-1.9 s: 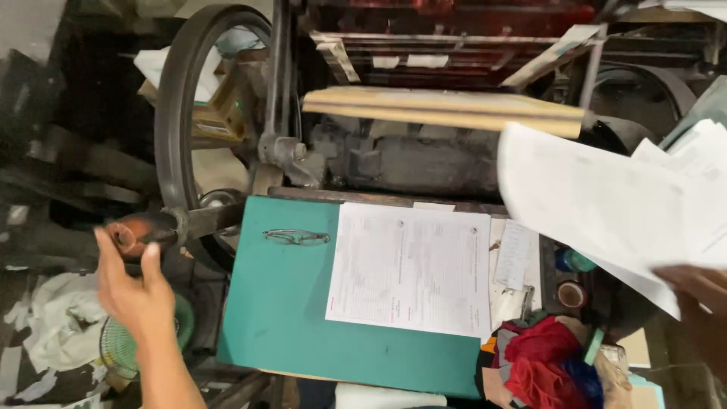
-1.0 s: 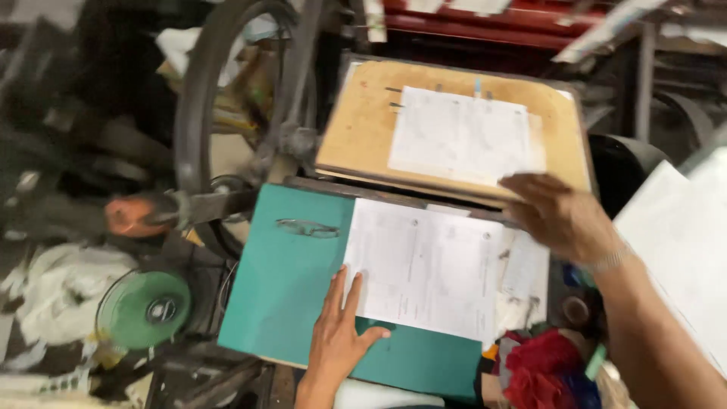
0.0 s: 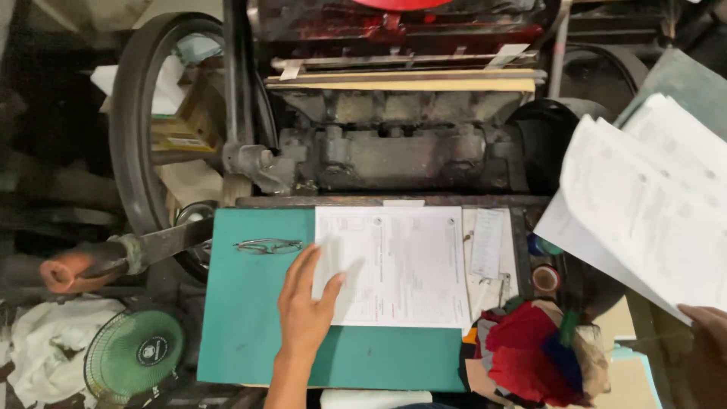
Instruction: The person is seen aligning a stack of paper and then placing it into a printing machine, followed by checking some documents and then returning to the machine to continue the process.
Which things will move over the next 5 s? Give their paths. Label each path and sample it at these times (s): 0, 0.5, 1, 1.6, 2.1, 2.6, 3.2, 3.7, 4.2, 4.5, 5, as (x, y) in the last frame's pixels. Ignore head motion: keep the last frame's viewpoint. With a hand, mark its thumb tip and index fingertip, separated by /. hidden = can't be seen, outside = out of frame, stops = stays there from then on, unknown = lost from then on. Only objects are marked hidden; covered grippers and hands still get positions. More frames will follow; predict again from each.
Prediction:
printed form sheet: (394, 140) (391, 143) (375, 263) (393, 266) (393, 266) (393, 266) hidden hidden hidden hidden hidden
printed form sheet: (647, 216) (449, 130) (407, 124) hidden hidden (397, 168) (390, 265) (390, 265) (390, 265) (390, 265) hidden
printed form sheet: hidden hidden hidden (665, 220) (635, 205) (433, 131) (411, 114) (401, 116) (392, 118) (386, 119) (360, 253)
printed form sheet: hidden hidden hidden hidden hidden hidden hidden (688, 190) (647, 225) (477, 151) (396, 111)
left hand: (341, 278)/(315, 250) (382, 183)/(369, 155) (335, 322)/(321, 294) (357, 329)/(325, 281) (356, 269)/(336, 244) (356, 188)/(363, 173) (359, 333)/(323, 285) (356, 329)/(323, 279) (374, 246)/(358, 219) (401, 174)/(374, 140) (323, 305)/(328, 289)
right hand: (648, 326)/(662, 300) (518, 166)/(505, 165) (469, 140)/(447, 128) (687, 321)/(700, 315) (652, 325)/(667, 293) (504, 163)/(489, 163) (491, 185)/(490, 155) (696, 292)/(702, 281) (649, 272)/(640, 258) (547, 195)/(532, 197) (448, 124)/(438, 119)

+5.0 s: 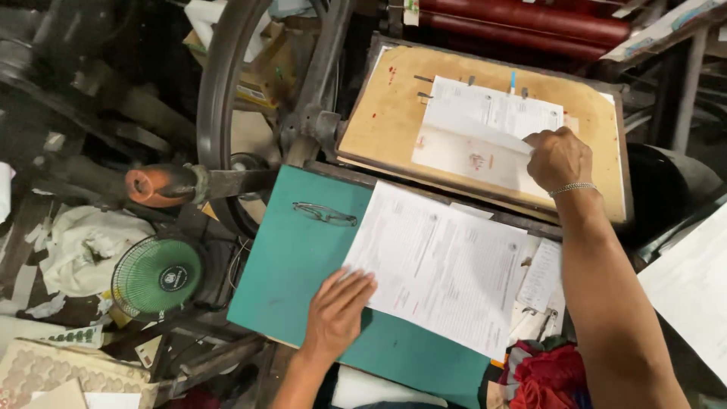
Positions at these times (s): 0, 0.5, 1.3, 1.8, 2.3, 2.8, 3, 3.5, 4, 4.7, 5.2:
printed form sheet: (434, 261) (457, 284) (457, 284) (457, 284) hidden hidden hidden hidden hidden hidden hidden
printed form sheet: (491, 123) (496, 121) (506, 118) (467, 207) (455, 273) (455, 273) (455, 273) (455, 273) hidden hidden hidden
printed form sheet: hidden outside (625, 220) (509, 131) (515, 119) (508, 123) (506, 124) (500, 127) (419, 271) (450, 279) (450, 279)
printed form sheet: hidden hidden hidden hidden hidden outside outside (575, 187) (492, 126) hidden hidden
left hand: (363, 295)/(373, 281) (390, 325)/(375, 275) (479, 200)/(472, 157) (399, 228)/(409, 213) (396, 326)/(371, 274) (402, 323)/(376, 260) (408, 286)/(387, 239) (479, 191)/(465, 150) (361, 303)/(372, 289) (392, 328)/(376, 272) (432, 271)/(421, 232)
right hand: (537, 150)/(527, 142) (680, 368)/outside (677, 309)/(666, 302) (572, 172)/(555, 170) (596, 247)/(606, 223) outside outside (646, 256)/(627, 253) (537, 163)/(526, 150) outside (718, 377)/outside

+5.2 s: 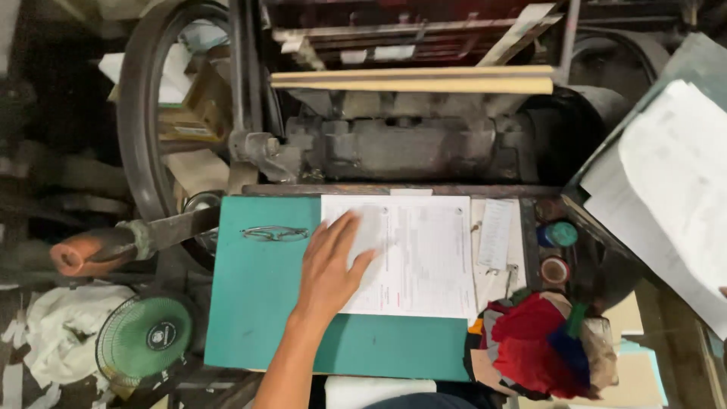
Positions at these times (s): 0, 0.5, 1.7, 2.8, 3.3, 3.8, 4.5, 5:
printed form sheet: hidden (410, 154) (400, 248) stops
ink knife with green handle: hidden hidden hidden (544, 254) (487, 76) outside outside outside
left hand: (374, 251)/(354, 217) (357, 187)/(361, 167) (380, 290)/(350, 244) (215, 319)/(177, 296) outside (157, 36)/(127, 35) (152, 36)/(136, 32) (160, 15)/outside
right hand: (648, 272)/(651, 252) (503, 142)/(482, 140) (578, 294)/(605, 302) (554, 283)/(559, 279) unknown

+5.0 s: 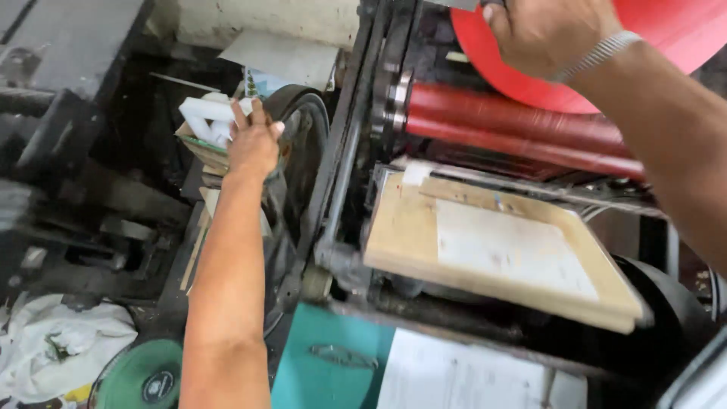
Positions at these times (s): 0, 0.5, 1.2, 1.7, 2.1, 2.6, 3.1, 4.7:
printed form sheet: outside outside outside outside outside outside outside (675, 361)
ink knife with green handle: (475, 5) outside outside outside stops
left hand: (276, 123)/(252, 99) outside outside outside outside outside outside (397, 369)/(381, 345)
right hand: (497, 14)/(520, 26) outside outside outside outside outside outside outside

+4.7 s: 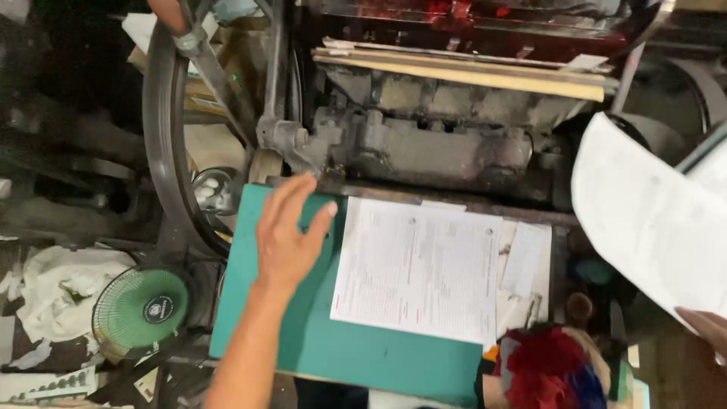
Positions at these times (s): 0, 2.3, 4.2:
lever with orange handle: (169, 15) (169, 15) (92, 191)
printed form sheet: (650, 233) (457, 90) hidden
printed form sheet: hidden (618, 214) (413, 259)
left hand: (330, 206)/(311, 181) (448, 189)/(439, 149) (102, 159)/(101, 175)
right hand: (677, 357)/(680, 313) (670, 323)/(670, 295) (658, 305)/(655, 282)

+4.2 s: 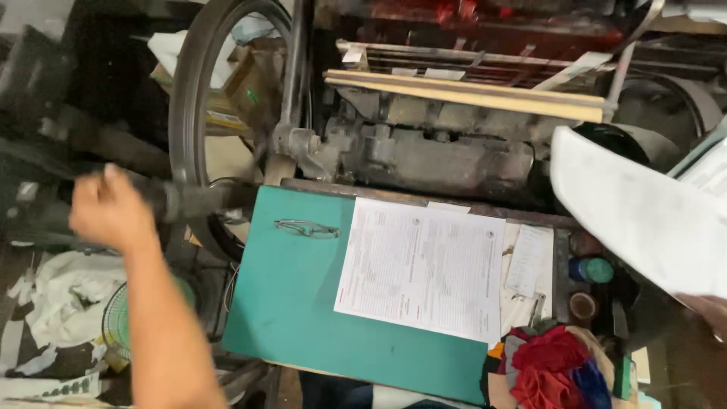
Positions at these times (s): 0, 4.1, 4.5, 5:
lever with orange handle: (127, 198) (158, 204) (134, 227) (134, 227)
printed form sheet: (642, 216) (419, 266) stops
printed form sheet: hidden (603, 228) (486, 152) (455, 126)
left hand: (128, 168)/(126, 184) (162, 219)/(122, 208) (249, 336)/(233, 321) (384, 338)/(353, 261)
right hand: (662, 314)/(659, 292) (652, 316)/(635, 291) (547, 188)/(535, 185) (497, 188)/(496, 165)

